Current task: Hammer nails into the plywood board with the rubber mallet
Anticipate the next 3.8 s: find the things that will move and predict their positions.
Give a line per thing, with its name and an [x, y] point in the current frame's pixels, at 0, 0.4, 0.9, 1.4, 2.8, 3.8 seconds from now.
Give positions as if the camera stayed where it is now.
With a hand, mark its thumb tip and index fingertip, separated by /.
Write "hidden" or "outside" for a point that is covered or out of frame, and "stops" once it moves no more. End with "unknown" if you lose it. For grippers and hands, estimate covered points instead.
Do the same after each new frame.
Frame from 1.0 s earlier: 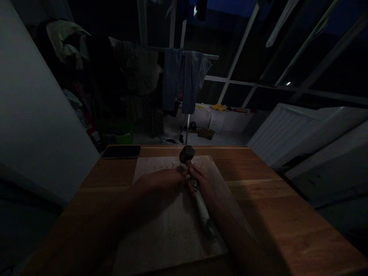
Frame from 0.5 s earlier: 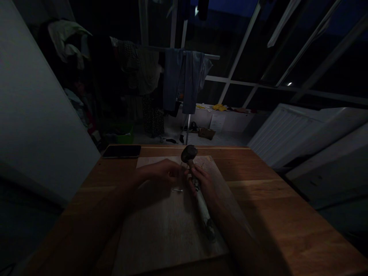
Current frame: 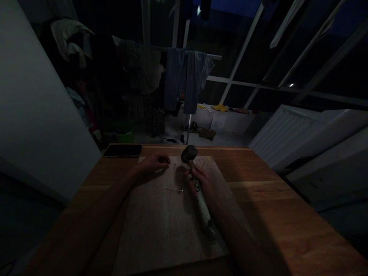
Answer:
rubber mallet with pale handle: [197, 190] [197, 190] [187, 190] [189, 191] [190, 191] [179, 193]
right hand: [190, 168]/[185, 173] [189, 169]/[185, 172] [177, 167]/[174, 168] [180, 169]/[176, 167] [183, 167]/[178, 173] [168, 172]/[163, 169]

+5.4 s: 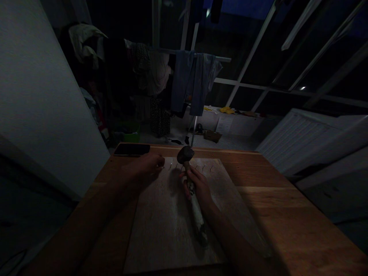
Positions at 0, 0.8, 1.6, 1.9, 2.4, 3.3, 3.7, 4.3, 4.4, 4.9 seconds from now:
rubber mallet with pale handle: [193, 192] [190, 195] [192, 200] [208, 205] [282, 207] [282, 207] [282, 207] [282, 207] [282, 207] [227, 213]
plywood board: [187, 202] [187, 202] [187, 202] [187, 202] [187, 202] [263, 198] [255, 198] [204, 202] stops
small steel nail: hidden [163, 165] [163, 165] [164, 164] [178, 169] stops
left hand: [159, 169]/[160, 168] [165, 168]/[165, 169] [166, 168]/[167, 165] [166, 169]/[167, 162] [157, 170]/[157, 161] [241, 199]/[238, 188] [237, 204]/[237, 196] [181, 195]/[177, 197] [177, 185]/[176, 184] [180, 172]/[179, 165]
right hand: [186, 169]/[182, 171] [181, 171]/[177, 170] [182, 176]/[180, 177] [212, 188]/[205, 190] [238, 226]/[227, 208] unknown

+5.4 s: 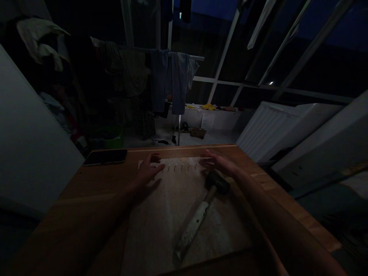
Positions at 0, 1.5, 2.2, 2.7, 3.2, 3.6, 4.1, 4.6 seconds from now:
rubber mallet with pale handle: [204, 207] [204, 207] [204, 207] [204, 207] [204, 207] [204, 207] [204, 207] [224, 219]
plywood board: [182, 199] [182, 199] [182, 199] [170, 202] [127, 209] [148, 205] [178, 202] [178, 202]
left hand: [164, 165]/[160, 157] [177, 165]/[177, 168] [153, 199]/[159, 192] [134, 217]/[142, 200] unknown
right hand: [205, 150]/[202, 155] [186, 165]/[183, 169] [218, 189]/[210, 187] [228, 217]/[221, 205] [189, 234]/[181, 211] [208, 222]/[198, 207] [224, 214]/[217, 197] [215, 203]/[212, 204]

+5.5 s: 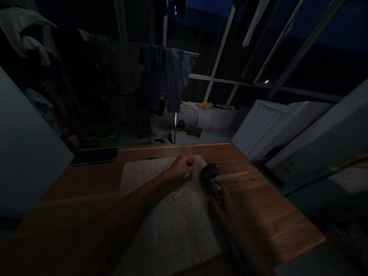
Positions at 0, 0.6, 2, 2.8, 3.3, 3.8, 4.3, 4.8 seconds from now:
rubber mallet with pale handle: [220, 207] [218, 205] [211, 201] [210, 198] [202, 190] [190, 186] [195, 188] [196, 189]
left hand: [193, 168]/[195, 166] [193, 166]/[195, 165] [185, 192]/[188, 191] [184, 164]/[186, 164] [185, 166]/[188, 164] [184, 167]/[188, 161] [176, 187]/[180, 185] [176, 196]/[178, 201]
right hand: [211, 196]/[211, 182] [212, 194]/[209, 184] [208, 184]/[204, 178] [209, 184]/[205, 180] [206, 174]/[203, 174] [193, 174]/[190, 167] [197, 175]/[194, 168] [195, 175]/[192, 172]

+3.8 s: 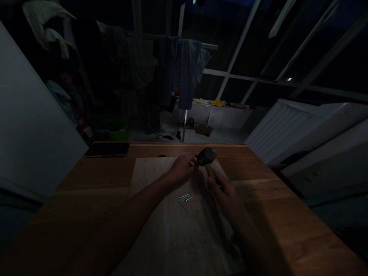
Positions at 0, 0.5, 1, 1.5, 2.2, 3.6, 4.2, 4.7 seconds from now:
left hand: [196, 167]/[201, 162] [189, 189]/[192, 187] [188, 198]/[191, 204] [188, 185]/[196, 185] [189, 167]/[193, 164] [195, 196]/[195, 199] [203, 201]/[205, 201] [180, 167]/[184, 166]
right hand: [208, 177]/[204, 169] [213, 178]/[208, 170] [211, 179]/[206, 174] [212, 179]/[206, 173] [209, 172]/[204, 169] [210, 176]/[205, 178] stops

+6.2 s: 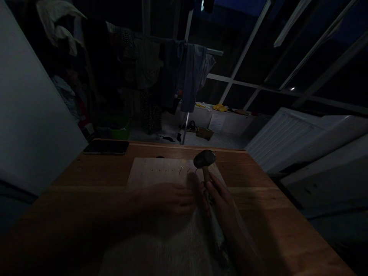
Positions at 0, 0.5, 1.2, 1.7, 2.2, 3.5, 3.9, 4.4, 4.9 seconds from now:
rubber mallet with pale handle: [212, 202] [210, 202] [208, 203] [201, 194] [195, 199] [193, 202] [194, 200] [201, 194] [199, 196]
left hand: [186, 206]/[191, 209] [181, 203]/[188, 206] [171, 170]/[175, 169] [172, 170]/[175, 170] [172, 170]/[177, 165] [173, 170]/[177, 164] [173, 171]/[177, 163] [191, 211]/[192, 212] [180, 194]/[187, 194]
right hand: [205, 181]/[201, 173] [203, 182]/[201, 173] [200, 182]/[196, 177] [194, 174]/[191, 164] [187, 179]/[184, 170] [185, 182]/[181, 172] [187, 181]/[183, 171] [194, 176]/[191, 169] [193, 177]/[189, 170]

